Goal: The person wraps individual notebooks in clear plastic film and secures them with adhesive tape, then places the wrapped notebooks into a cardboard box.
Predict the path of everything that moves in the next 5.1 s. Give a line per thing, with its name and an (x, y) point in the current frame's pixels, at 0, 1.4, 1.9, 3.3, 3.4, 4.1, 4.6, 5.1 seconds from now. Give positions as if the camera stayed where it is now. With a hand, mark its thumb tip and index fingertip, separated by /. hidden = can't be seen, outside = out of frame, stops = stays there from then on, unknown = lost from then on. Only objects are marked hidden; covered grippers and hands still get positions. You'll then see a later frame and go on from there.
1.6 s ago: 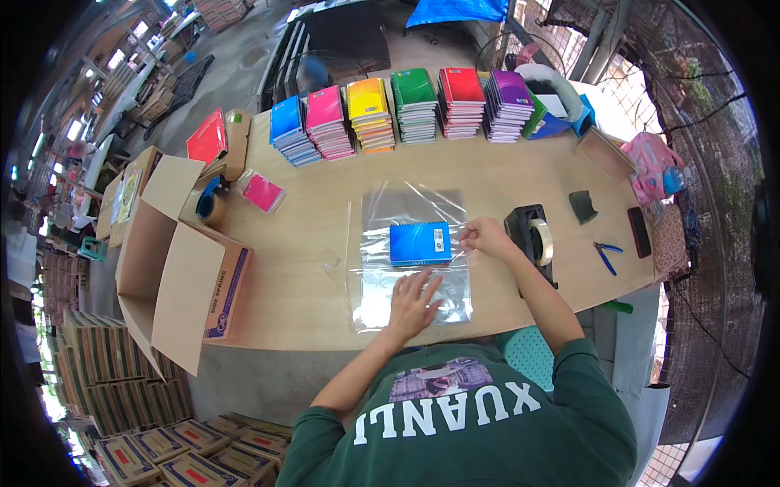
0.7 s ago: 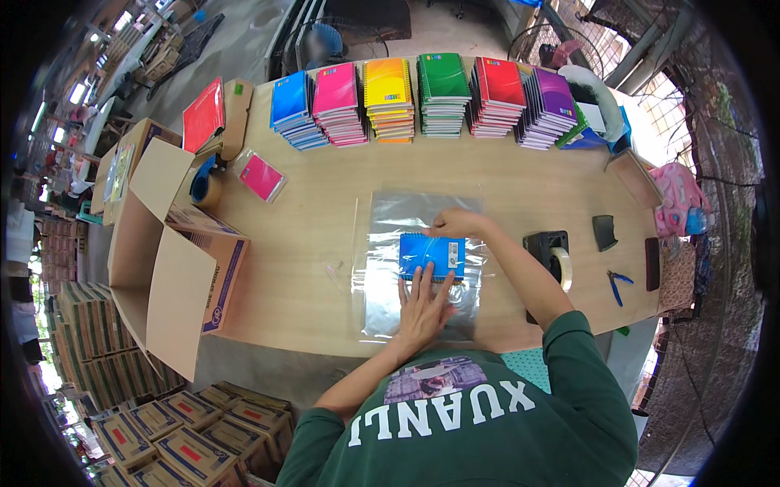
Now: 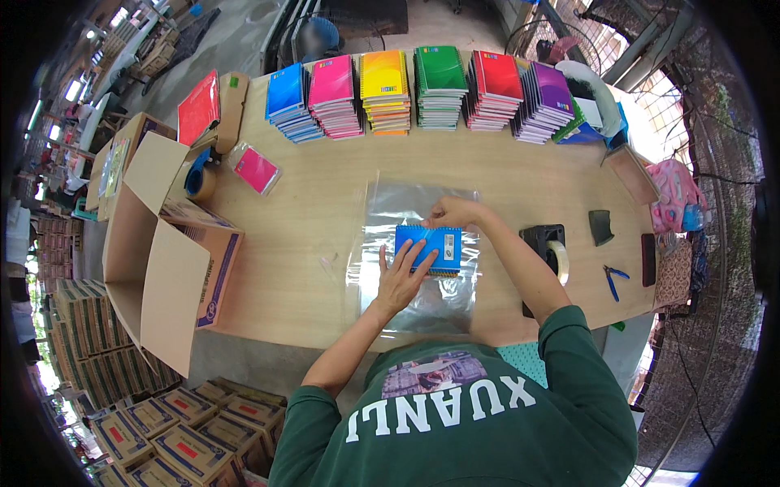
left hand: (427, 277)/(435, 252) (433, 250)/(432, 243) (448, 291)/(452, 257) (446, 285)/(447, 255) (446, 285)/(446, 255) (442, 273)/(437, 253) (451, 267)/(430, 239) (417, 268)/(423, 252)
right hand: (421, 226)/(437, 227) (435, 221)/(431, 214) (437, 220)/(432, 214) (441, 248)/(435, 236) (440, 248)/(434, 237) (435, 254)/(433, 251) (434, 259)/(434, 253) (435, 270)/(431, 251)

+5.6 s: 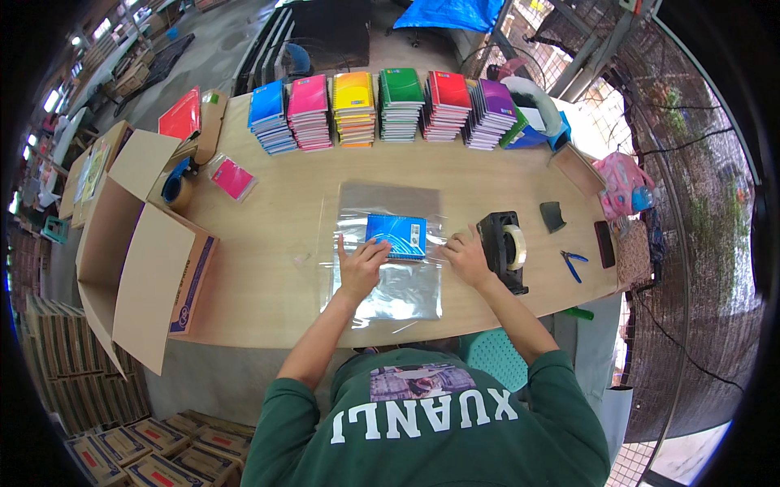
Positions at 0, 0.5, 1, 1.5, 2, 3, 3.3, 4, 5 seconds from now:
stack of spiral notebooks with blue cover: (396, 236) (396, 234) (394, 236) (397, 235) (398, 236) (397, 273) (402, 274) (396, 276) (396, 274)
clear plastic wrapping sheet: (396, 237) (396, 235) (393, 237) (397, 236) (398, 236) (397, 273) (402, 274) (396, 276) (396, 274)
left hand: (384, 258)/(389, 248) (381, 257)/(386, 247) (380, 258)/(385, 249) (385, 258)/(389, 248) (371, 271)/(362, 244) (406, 304)/(367, 265) (410, 306)/(367, 271) (361, 310)/(401, 289) (402, 305)/(395, 288)
right hand: (447, 253)/(440, 248) (514, 277)/(515, 281) (479, 301)/(475, 305) (393, 248)/(403, 203) (411, 265)/(403, 221) (389, 300)/(408, 256) (401, 298)/(421, 254) (415, 278)/(412, 272) (393, 275)/(398, 212)

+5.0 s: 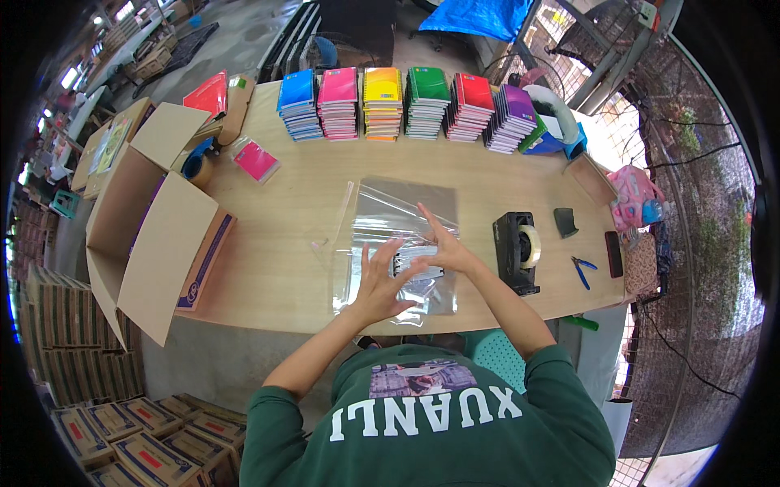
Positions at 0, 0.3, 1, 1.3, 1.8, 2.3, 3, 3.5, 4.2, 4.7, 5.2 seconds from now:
stack of spiral notebooks with blue cover: (416, 262) (417, 257) (424, 258) (421, 259) (420, 258) (421, 261) (432, 269) (422, 271) stops
clear plastic wrapping sheet: (416, 262) (417, 257) (424, 258) (421, 259) (420, 258) (421, 261) (437, 266) (422, 271) stops
left hand: (420, 293)/(415, 275) (421, 275)/(415, 264) (418, 267)/(416, 259) (414, 268)/(411, 262) (415, 269)/(411, 265) (419, 270)/(414, 269) (415, 293)/(406, 239) (404, 293)/(403, 282) (419, 291)/(389, 262) (415, 304)/(425, 278) (398, 307)/(427, 279)
right hand: (413, 263)/(422, 203) (423, 250)/(426, 209) (433, 274)/(427, 268) (532, 269)/(534, 269) (520, 308)/(517, 312) (427, 273)/(432, 288) (436, 290)/(442, 262) (447, 274)/(446, 268) (421, 302)/(439, 259) (457, 261)/(456, 245) (455, 287)/(446, 276)

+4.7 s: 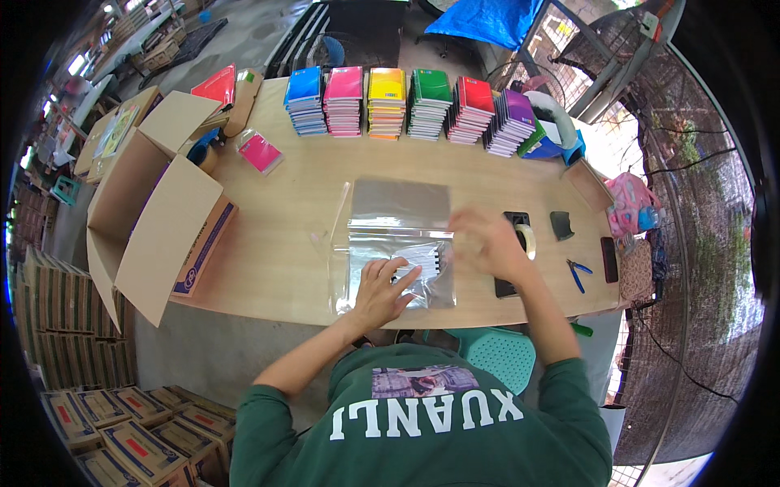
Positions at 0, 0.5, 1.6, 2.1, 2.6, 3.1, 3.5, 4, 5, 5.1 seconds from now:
left hand: (411, 297)/(421, 271) (393, 299)/(423, 272) (382, 301)/(431, 284) (401, 300)/(433, 284) (417, 293)/(420, 266) (419, 285)/(414, 273) (421, 273)/(407, 245) (419, 273)/(418, 263) (418, 277)/(415, 273) (419, 277)/(415, 276)
right hand: (454, 253)/(453, 237) (451, 282)/(443, 270) (435, 270)/(434, 265) (420, 270)/(432, 225) (419, 271)/(437, 217) (420, 272)/(433, 220) (426, 282)/(441, 233) (426, 273)/(423, 266) (506, 310)/(502, 315) (484, 306)/(480, 313)

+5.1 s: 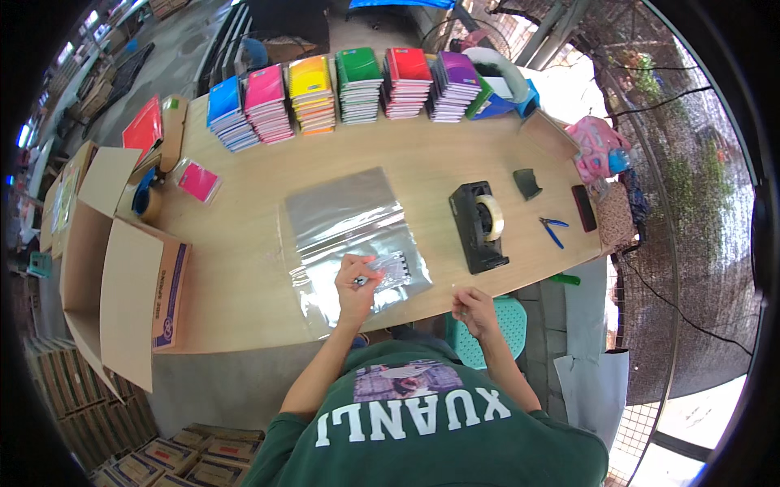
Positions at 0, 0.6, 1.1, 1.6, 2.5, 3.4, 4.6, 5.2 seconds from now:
stack of spiral notebooks with blue cover: (384, 272) (388, 269) (391, 268) (192, 201) (102, 273) hidden hidden hidden
clear plastic wrapping sheet: (384, 272) (388, 269) (391, 268) (192, 201) (102, 273) hidden hidden hidden
pile of clear plastic sheets: (353, 243) (353, 243) (353, 243) (353, 243) (353, 243) (366, 257) (373, 258) (373, 258)
blue spiral notebooks: (224, 99) (224, 99) (224, 99) (224, 99) (224, 99) (224, 99) (225, 98) (280, 150)
left hand: (382, 275)/(377, 276) (386, 275)/(374, 253) (406, 326)/(439, 302) (162, 366)/(117, 389) (152, 349)/(121, 347) (362, 332)/(349, 293) (207, 107)/(204, 107) (279, 146)/(274, 133)
right hand: (459, 287)/(456, 294) (393, 286)/(402, 297) (435, 258)/(402, 271) (194, 193)/(179, 178) (96, 283)/(93, 256) (415, 326)/(409, 291) (329, 142)/(331, 135) (360, 71)/(364, 57)

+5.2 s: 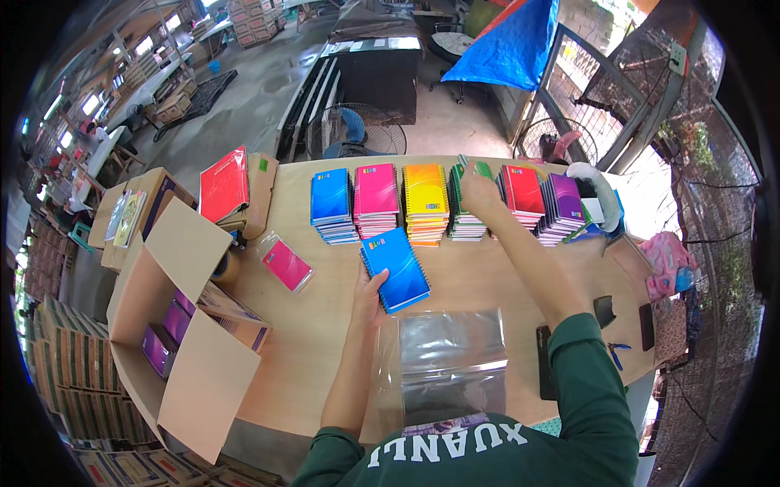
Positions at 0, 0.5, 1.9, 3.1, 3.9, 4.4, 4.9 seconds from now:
blue spiral notebooks: (395, 269) hidden (456, 300) hidden hidden hidden (498, 392)
green spiral notebooks: (472, 183) (454, 253) (452, 288) (405, 262) (471, 278) hidden hidden
red spiral notebooks: (522, 190) (522, 190) (431, 298) (397, 285) hidden hidden hidden
yellow spiral notebooks: (425, 189) (425, 189) (432, 188) (403, 293) (465, 318) (458, 350) hidden
pink spiral notebooks: (375, 189) (375, 189) (375, 189) (403, 171) (455, 298) (463, 314) hidden
purple spiral notebooks: (565, 197) (565, 197) (565, 197) (565, 197) (575, 197) (515, 350) hidden
left hand: (396, 267)/(387, 245) (433, 270)/(434, 251) (423, 294)/(432, 282) (397, 290)/(397, 277) (457, 304)/(455, 286) (458, 320)/(458, 309) (474, 408)/(498, 386)
right hand: (479, 188)/(484, 171) (456, 287)/(447, 252) (452, 215)/(449, 198) (408, 182)/(422, 158) (580, 201)/(596, 201) (505, 335)/(487, 310) (515, 368)/(487, 358)

